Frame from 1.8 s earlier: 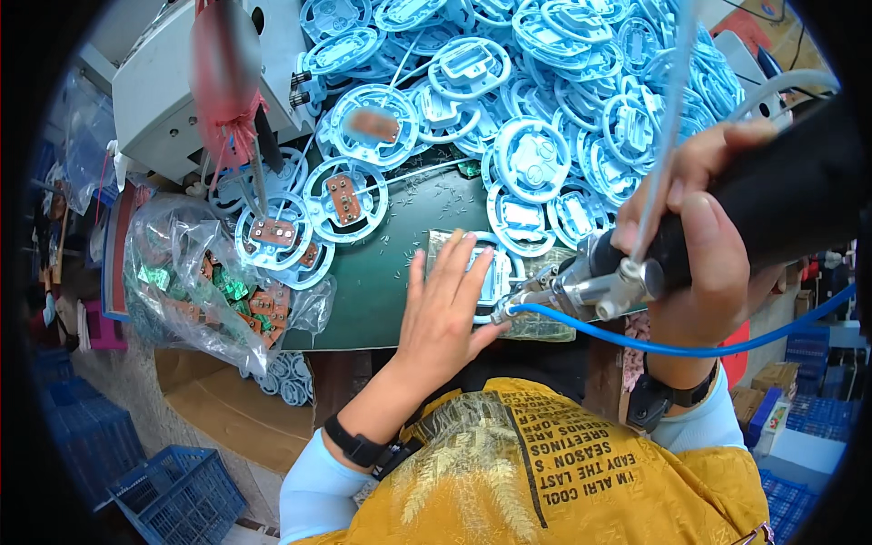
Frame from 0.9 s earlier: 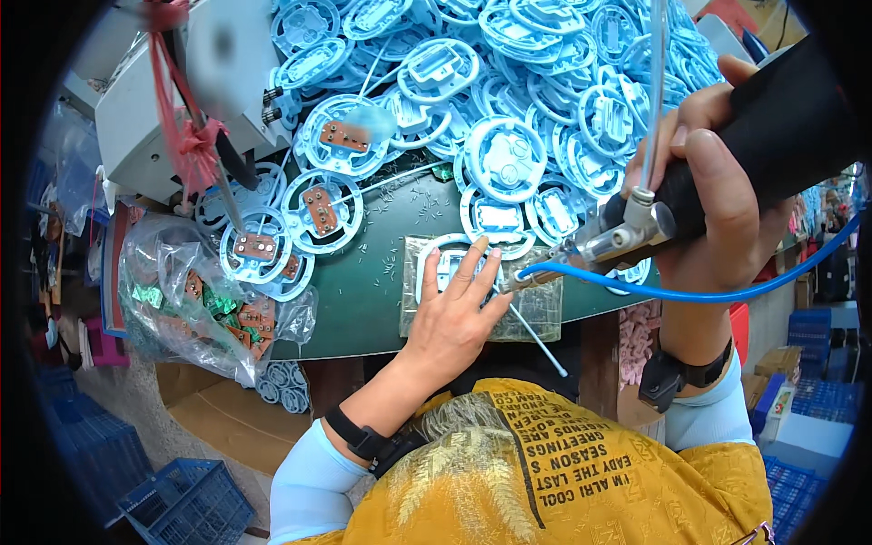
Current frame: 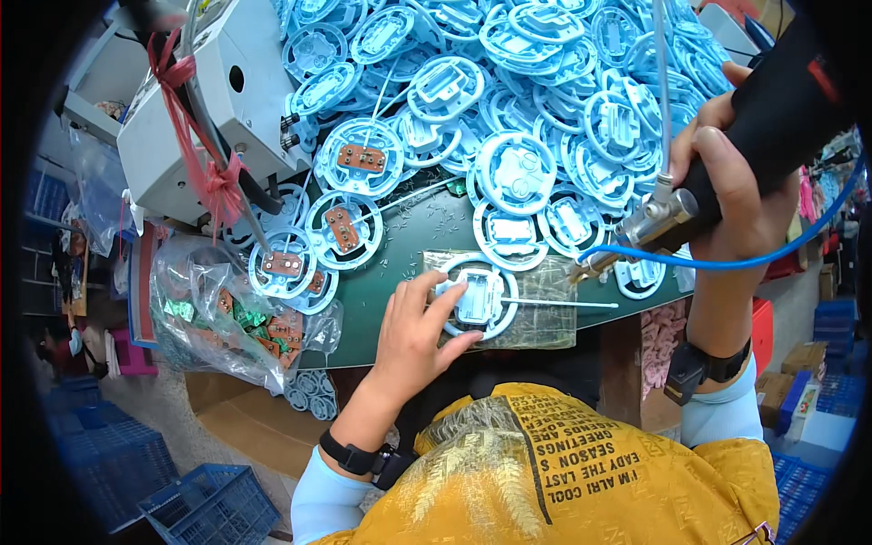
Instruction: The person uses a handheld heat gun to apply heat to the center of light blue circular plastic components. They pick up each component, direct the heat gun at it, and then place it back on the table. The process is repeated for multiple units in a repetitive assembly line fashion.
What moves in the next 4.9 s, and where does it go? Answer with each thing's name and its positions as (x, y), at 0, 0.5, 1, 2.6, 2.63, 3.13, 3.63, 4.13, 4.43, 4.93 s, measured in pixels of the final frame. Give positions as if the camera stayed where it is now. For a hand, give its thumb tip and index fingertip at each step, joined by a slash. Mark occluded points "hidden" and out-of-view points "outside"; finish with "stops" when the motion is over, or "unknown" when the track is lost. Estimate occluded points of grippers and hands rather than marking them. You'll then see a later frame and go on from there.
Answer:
black electric screwdriver with blue hose: (756, 143) (725, 105) (710, 61) stops
assembled blue toy steering wheel with antenna: (476, 296) (469, 299) (447, 312) hidden hidden hidden hidden hidden hidden hidden
blue wheel base with circuit board and antenna: (343, 229) (343, 229) (343, 229) (343, 229) (343, 229) (338, 214) (313, 186) (461, 299) (502, 312) (505, 304)
blue wheel back shell with battery compartment: (511, 232) (511, 232) (511, 232) (511, 232) (511, 232) (511, 232) (511, 232) (511, 232) (506, 232) (364, 169)
blue wheel base with circuit board and antenna: (361, 158) (361, 158) (361, 158) (358, 157) (358, 160) (379, 156) stops
left hand: (474, 340)/(468, 283) (483, 301)/(452, 274) (439, 343)/(438, 306) (283, 426)/(282, 422) (298, 415)/(297, 410) (387, 350)/(383, 339) (386, 347)/(385, 337) (425, 280)/(420, 263) (478, 237)/(462, 234) (350, 230)/(328, 212)
right hand: (711, 136)/(719, 64) (671, 105)/(687, 57) (760, 267)/(778, 232) (382, 204)/(368, 191) (383, 204)/(368, 191) (351, 239)/(329, 225) (342, 176)/(341, 164) (518, 333)/(507, 306) (530, 358)/(532, 329) (491, 183)/(507, 139)

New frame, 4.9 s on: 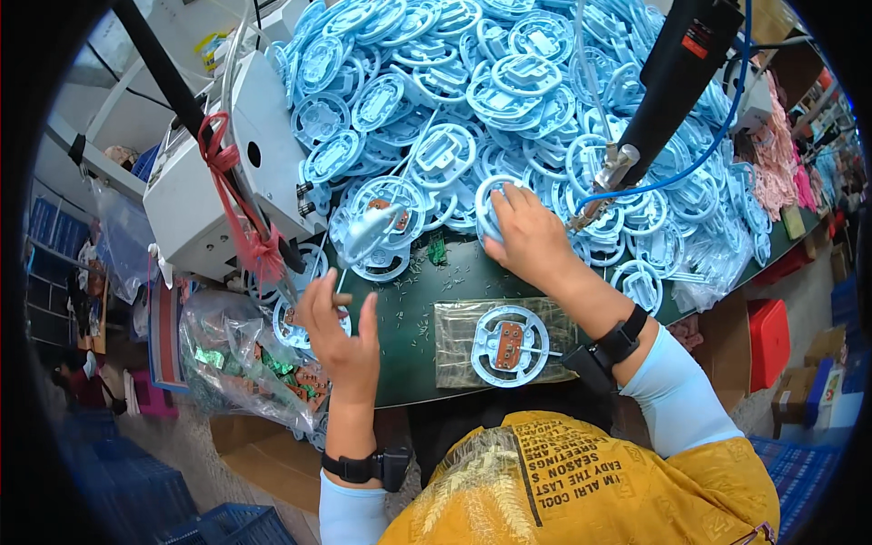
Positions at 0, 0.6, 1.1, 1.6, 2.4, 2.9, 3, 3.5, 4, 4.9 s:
black electric screwdriver with blue hose: (668, 95) (668, 95) (668, 95) (668, 95) (668, 95) (668, 95) (668, 95) (668, 95) (651, 89) (556, 138)
blue wheel base with circuit board and antenna: (510, 346) (505, 350) (503, 351) (505, 347) (507, 348) (507, 346) (505, 348) (496, 352) (488, 356) (491, 341)
blue steering wheel front cover: (504, 213) (533, 332) (522, 354) (515, 347) (510, 345) (509, 344) (508, 346) (497, 347) (489, 361) (492, 344)
blue wheel back shell with battery compartment: (371, 238) (378, 305) stops
left hand: (364, 293)/(343, 278) (483, 350)/(479, 335) (474, 348)/(478, 336) (475, 347)/(480, 335) (472, 350)/(480, 334) (473, 349)/(479, 334) (477, 349)/(481, 335) (450, 358)/(444, 338) (443, 365)/(455, 350) (494, 377)/(476, 329)
right hand: (487, 237)/(497, 195) (578, 346)/(560, 316) (530, 328)/(524, 308) (522, 393)/(507, 307) (512, 398)/(486, 317) (508, 397)/(484, 317) (504, 396)/(482, 319) (668, 214)/(673, 191) (632, 95)/(607, 43) (499, 176)/(489, 102)

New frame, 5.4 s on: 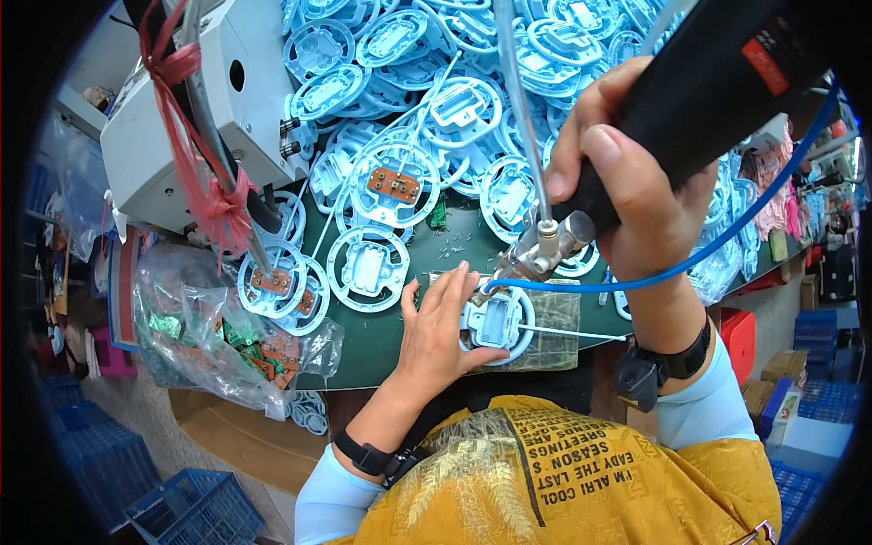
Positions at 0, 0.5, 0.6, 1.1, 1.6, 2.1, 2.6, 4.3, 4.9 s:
black electric screwdriver with blue hose: (681, 116) (691, 223) (655, 216) (584, 199) (791, 205) (753, 209) (812, 280) (715, 439) (834, 390)
blue wheel base with circuit board and antenna: (495, 322) (491, 321) (492, 321) (492, 323) (491, 321) (492, 319) (482, 303) (476, 304) (475, 312)
blue steering wheel front cover: (495, 324) (491, 324) (492, 324) (492, 325) (491, 324) (492, 322) (482, 306) (476, 307) (475, 314)
left hand: (500, 353)/(464, 266) (490, 370)/(467, 276) (493, 372)/(466, 276) (494, 368)/(468, 277) (500, 365)/(498, 289) (502, 360)/(515, 290) (501, 344)/(497, 272) (494, 341)/(474, 287) (485, 354)/(465, 291)
right hand: (584, 137)/(590, 66) (613, 192)/(590, 13) (563, 207)/(561, 34) (491, 213)/(504, 95) (763, 162)/(747, 61) (678, 188)/(683, 105) (768, 213)/(752, 92) (557, 306)/(596, 220) (787, 265)/(789, 140)

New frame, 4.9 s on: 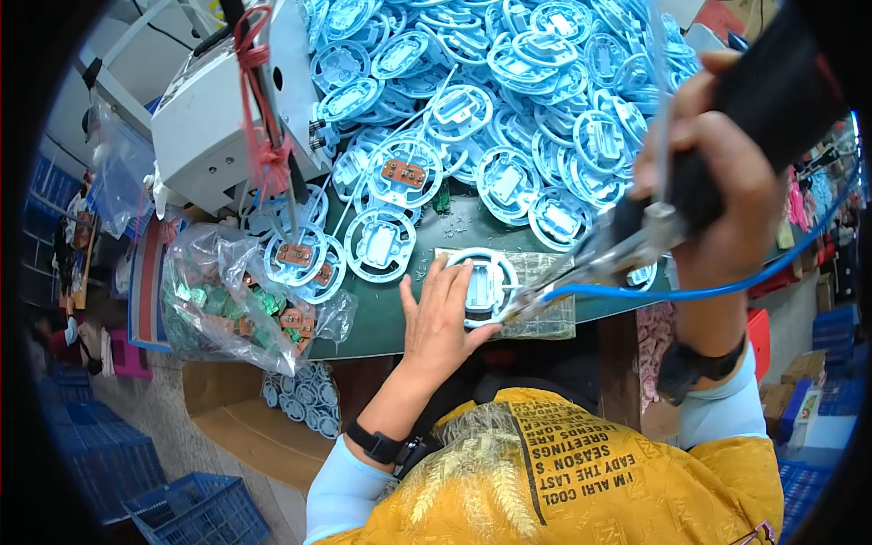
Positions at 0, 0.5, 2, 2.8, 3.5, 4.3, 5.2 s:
black electric screwdriver with blue hose: (736, 143) (690, 121) (699, 106) (673, 66) stops
blue wheel base with circuit board and antenna: (480, 287) (478, 287) (444, 302) (370, 340) (399, 342) hidden hidden
blue steering wheel front cover: (480, 290) (478, 289) (448, 299) (371, 335) (396, 344) hidden hidden
blue wheel back shell with battery compartment: (379, 244) (379, 244) (379, 244) (379, 244) (379, 244) (386, 242) (422, 199)
blue wheel base with circuit board and antenna: (294, 253) (294, 253) (294, 253) (294, 253) (294, 253) (294, 253) (366, 272)
left hand: (490, 331)/(470, 267) (514, 318)/(521, 288) (437, 338)/(434, 285) (390, 365)/(338, 339) (423, 371)/(374, 341) (251, 408)/(254, 390) (376, 314)/(372, 293)
right hand: (690, 127)/(674, 48) (652, 122)/(647, 67) (652, 107)/(661, 78) (773, 226)/(801, 215) (434, 360)/(439, 346) (425, 268)/(403, 240) (424, 283)/(384, 249)

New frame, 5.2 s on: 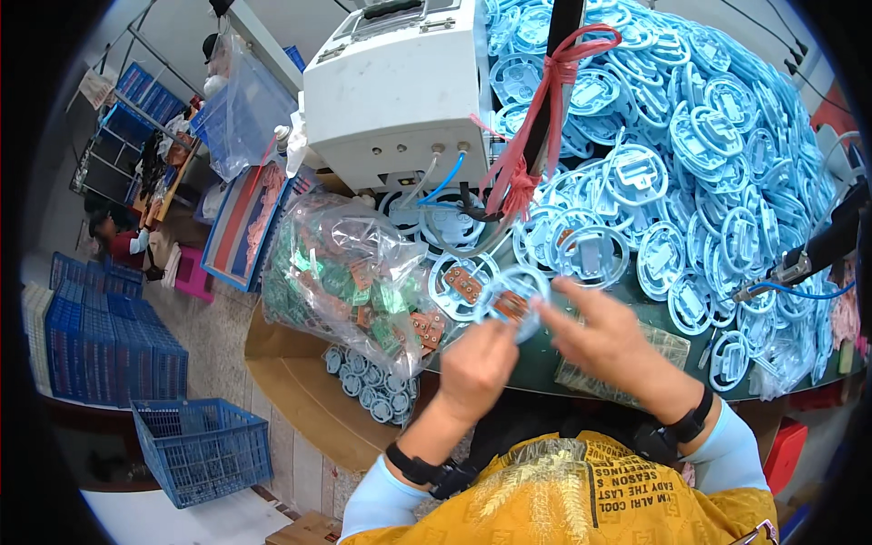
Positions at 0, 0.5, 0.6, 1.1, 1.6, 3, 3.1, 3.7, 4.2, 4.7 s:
blue wheel back shell with battery compartment: (591, 255) hidden hidden hidden hidden hidden hidden (617, 273) stops
blue wheel base with circuit board and antenna: (512, 305) (558, 317) (557, 316) (553, 319) (553, 319) (549, 323) (548, 325) (520, 283) (617, 354) (616, 357)
blue wheel base with circuit board and antenna: (463, 285) (463, 285) (463, 285) (473, 294) (482, 306) stops
blue steering wheel front cover: hidden (455, 228) (450, 231) (451, 234) (480, 243) (641, 298) (642, 306) (696, 304) (715, 353) (653, 366)
blue steering wheel front cover: hidden hidden hidden hidden hidden (561, 261) (561, 261) (518, 210) (509, 208) (509, 208)
blue steering wheel front cover: (407, 211) (407, 211) (407, 211) (407, 211) (404, 207) (517, 268) stops
left hand: (506, 345)/(512, 327) (556, 367)/(556, 330) (554, 367)/(555, 332) (471, 296)/(466, 273) (432, 241)/(418, 210) (567, 360)/(565, 328) (563, 360)/(563, 330) (476, 303)/(490, 299) (579, 384)/(594, 372) (584, 348)/(582, 322)
right hand: (566, 333)/(547, 294) (514, 272)/(510, 260) (485, 254)/(484, 243) (494, 258)/(484, 246) (487, 258)/(474, 242) (669, 273)/(669, 272) (667, 283)/(667, 281) (721, 321)/(719, 305) (671, 393)/(682, 378) (639, 411)/(639, 335)

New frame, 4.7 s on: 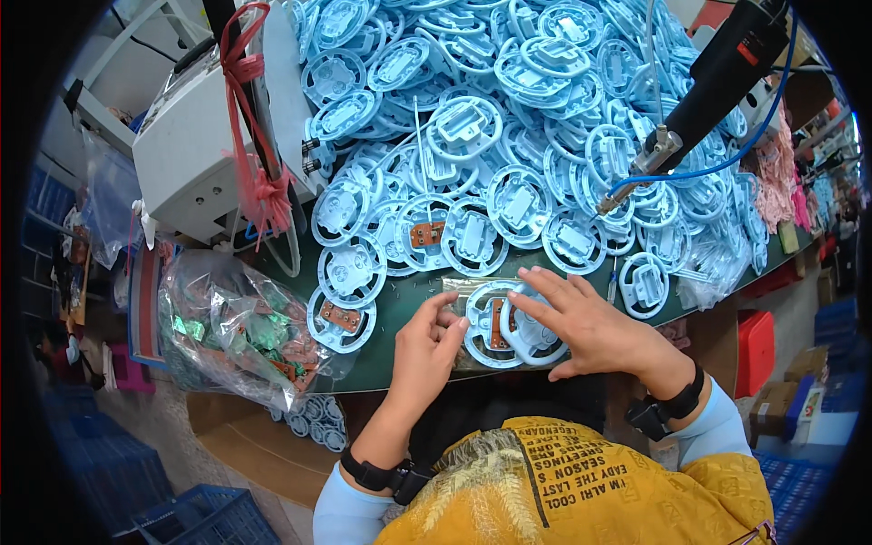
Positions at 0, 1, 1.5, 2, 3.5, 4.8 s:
blue wheel base with circuit board and antenna: (500, 324) (502, 334) (502, 334) (502, 334) (514, 331) (519, 329)
blue steering wheel front cover: (537, 324) (516, 316) (520, 324) (522, 341) (511, 326) (515, 326)
left hand: (462, 325)/(454, 299) (486, 348)/(493, 340) (507, 360)/(516, 321) (508, 355)/(521, 326) (472, 336)/(474, 317) (484, 327)/(485, 314)
right hand: (553, 369)/(517, 295) (519, 376)/(516, 263) (540, 393)/(507, 273) (554, 388)/(492, 297) (517, 368)/(511, 284) (511, 371)/(507, 289)

